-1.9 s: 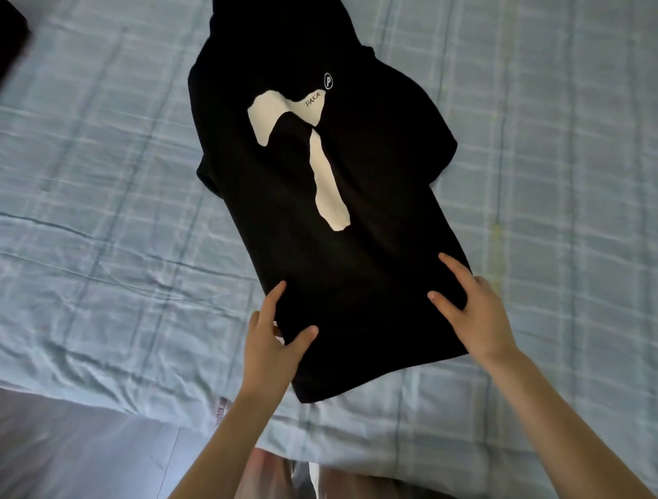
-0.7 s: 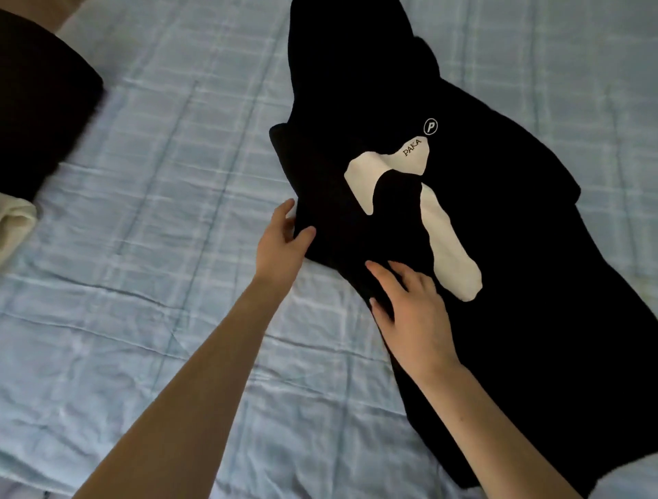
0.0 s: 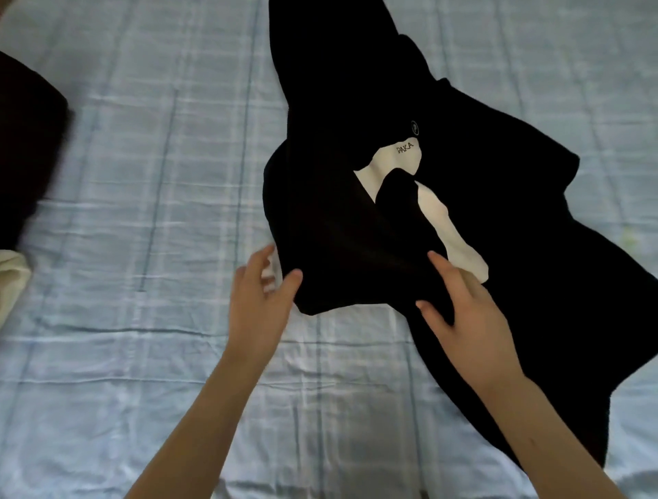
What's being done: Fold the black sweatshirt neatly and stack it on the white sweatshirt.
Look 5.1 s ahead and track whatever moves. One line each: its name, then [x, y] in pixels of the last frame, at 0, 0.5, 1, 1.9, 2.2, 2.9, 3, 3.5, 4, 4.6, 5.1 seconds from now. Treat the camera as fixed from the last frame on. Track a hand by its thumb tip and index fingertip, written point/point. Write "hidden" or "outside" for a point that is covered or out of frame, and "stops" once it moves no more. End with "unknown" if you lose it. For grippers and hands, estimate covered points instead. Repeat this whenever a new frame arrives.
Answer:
black hooded sweatshirt: [447, 239] [444, 239] [441, 233] [435, 226] [468, 207] [456, 250] [456, 252] [456, 264] [507, 169] [476, 183] [460, 198]
left hand: [299, 267]/[274, 238] [317, 291]/[291, 264] [250, 251]/[251, 212] [512, 118]/[505, 98] [487, 94]/[488, 102] [353, 211]/[349, 142] [381, 175]/[404, 145] [437, 179]/[440, 163] outside [530, 66]/[519, 59] [493, 97]/[492, 69]
right hand: [421, 300]/[430, 253] [438, 300]/[434, 254] [381, 259]/[378, 229] [525, 155]/[536, 130] [531, 148]/[535, 108] [477, 180]/[494, 149] [483, 187]/[483, 152] [554, 195]/[570, 161] outside [575, 158]/[564, 145] [578, 160]/[574, 157]

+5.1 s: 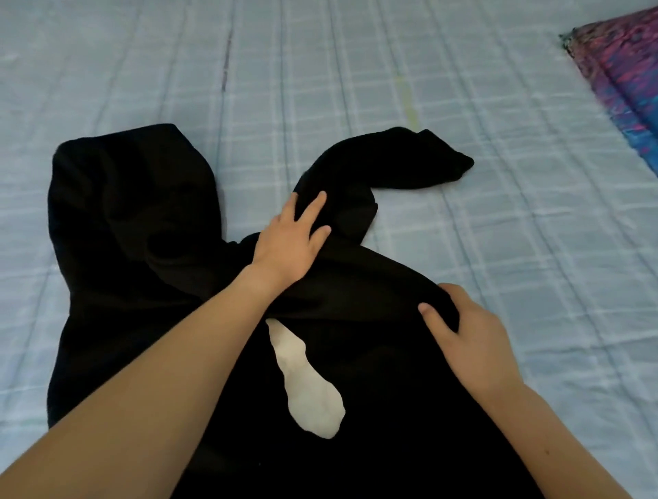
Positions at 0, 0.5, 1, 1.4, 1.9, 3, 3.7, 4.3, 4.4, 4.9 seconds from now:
black hooded sweatshirt: [293, 365] [302, 363] [303, 369] [314, 379] [309, 420] outside [427, 487] [412, 471] [412, 471] [375, 470]
left hand: [325, 227]/[322, 194] [373, 218]/[382, 175] [409, 413]/[404, 357] outside/[396, 475] outside outside outside outside outside outside/[74, 490]
right hand: [425, 301]/[427, 291] [458, 306]/[459, 307] [520, 468]/[534, 436] [559, 488]/[606, 439] outside/[568, 456] outside outside outside outside outside

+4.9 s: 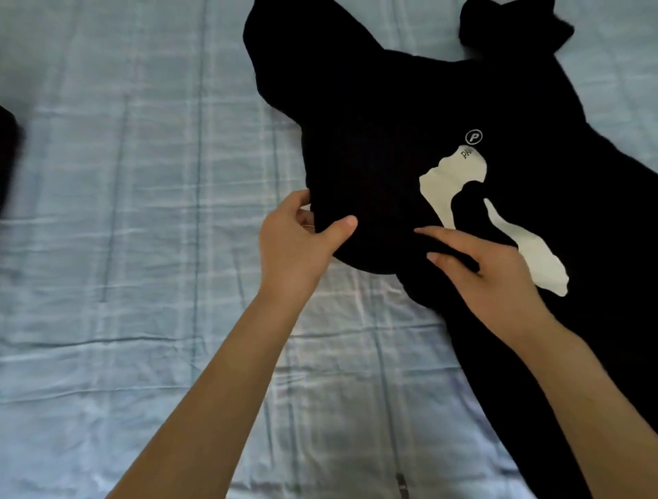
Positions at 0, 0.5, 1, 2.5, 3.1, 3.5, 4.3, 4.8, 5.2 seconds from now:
black hooded sweatshirt: [504, 226] [509, 227] [502, 230] [489, 236] [476, 246] [462, 257] [422, 342] [346, 386] [320, 410]
left hand: [350, 217]/[327, 193] [356, 245]/[355, 225] [322, 274]/[327, 248] [320, 272]/[332, 208] [274, 307]/[289, 250] [243, 323]/[265, 290] outside/[184, 481] outside outside
right hand: [433, 253]/[417, 228] [441, 269]/[429, 257] [423, 285]/[432, 269] [371, 317]/[420, 272] [355, 356]/[407, 307] [346, 388]/[365, 343] outside outside outside

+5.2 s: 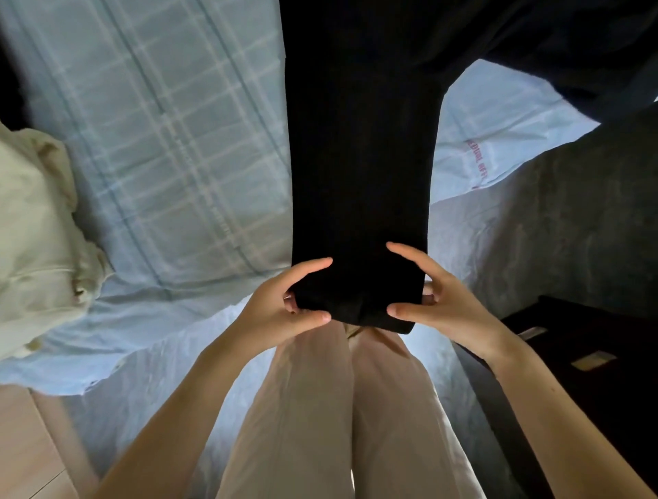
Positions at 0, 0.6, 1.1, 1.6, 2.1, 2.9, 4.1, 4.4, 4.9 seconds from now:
black hooded sweatshirt: [391, 87] [392, 62] outside outside outside outside outside outside outside
left hand: [325, 312]/[332, 259] [302, 249]/[302, 200] outside outside outside outside outside outside outside
right hand: [390, 312]/[386, 245] [401, 278]/[416, 213] outside outside outside outside outside outside outside

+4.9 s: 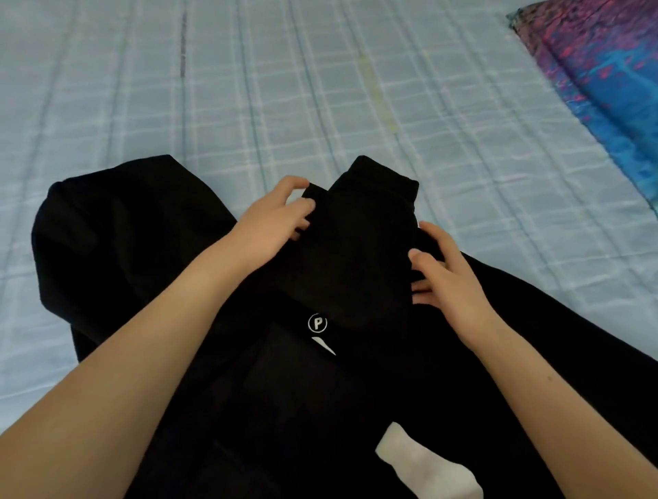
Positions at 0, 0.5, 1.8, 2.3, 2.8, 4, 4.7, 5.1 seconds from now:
black hooded sweatshirt: [339, 370] [353, 411] outside [344, 465] [306, 392] [227, 363] [204, 338] [209, 404]
left hand: [311, 209]/[314, 187] [286, 312]/[292, 255] [146, 488]/[189, 498] [222, 435]/[239, 387] [255, 251]/[262, 242] [69, 254]/[40, 228] [25, 244]/outside outside
right hand: [407, 252]/[413, 222] [406, 339]/[428, 277] outside/[329, 495] outside/[326, 445] [293, 264]/[299, 227] [155, 209]/[149, 176] [132, 183]/[108, 155] [237, 195]/[195, 160]

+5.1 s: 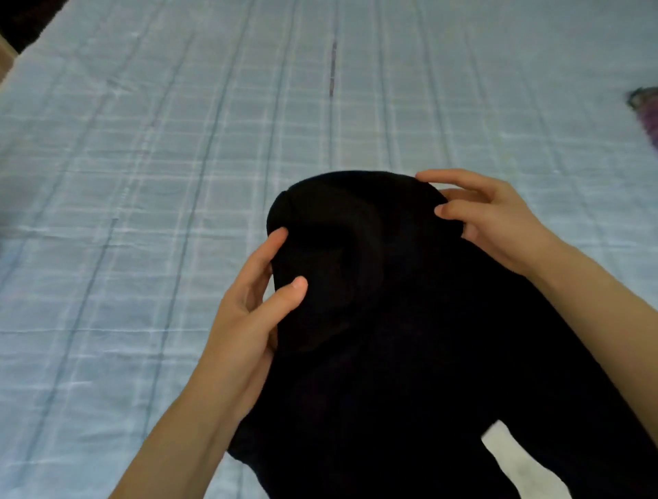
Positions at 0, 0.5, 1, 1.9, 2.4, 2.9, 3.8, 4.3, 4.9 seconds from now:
black hooded sweatshirt: [437, 370] [525, 471] outside [515, 472] [505, 474] [485, 431] [438, 409] [399, 388] outside
left hand: [306, 289]/[293, 231] [418, 423]/[405, 395] outside/[529, 464] [424, 429]/[406, 377] [338, 369]/[328, 337] [333, 380]/[330, 334] [275, 334]/[302, 314] [243, 295]/[272, 268] outside
right hand: [438, 217]/[417, 185] [501, 340]/[489, 323] [542, 372]/[513, 351] [514, 430]/[519, 391] [459, 379]/[463, 343] [412, 304]/[385, 280] [417, 256]/[392, 252] [426, 236]/[392, 220] outside/[611, 405]

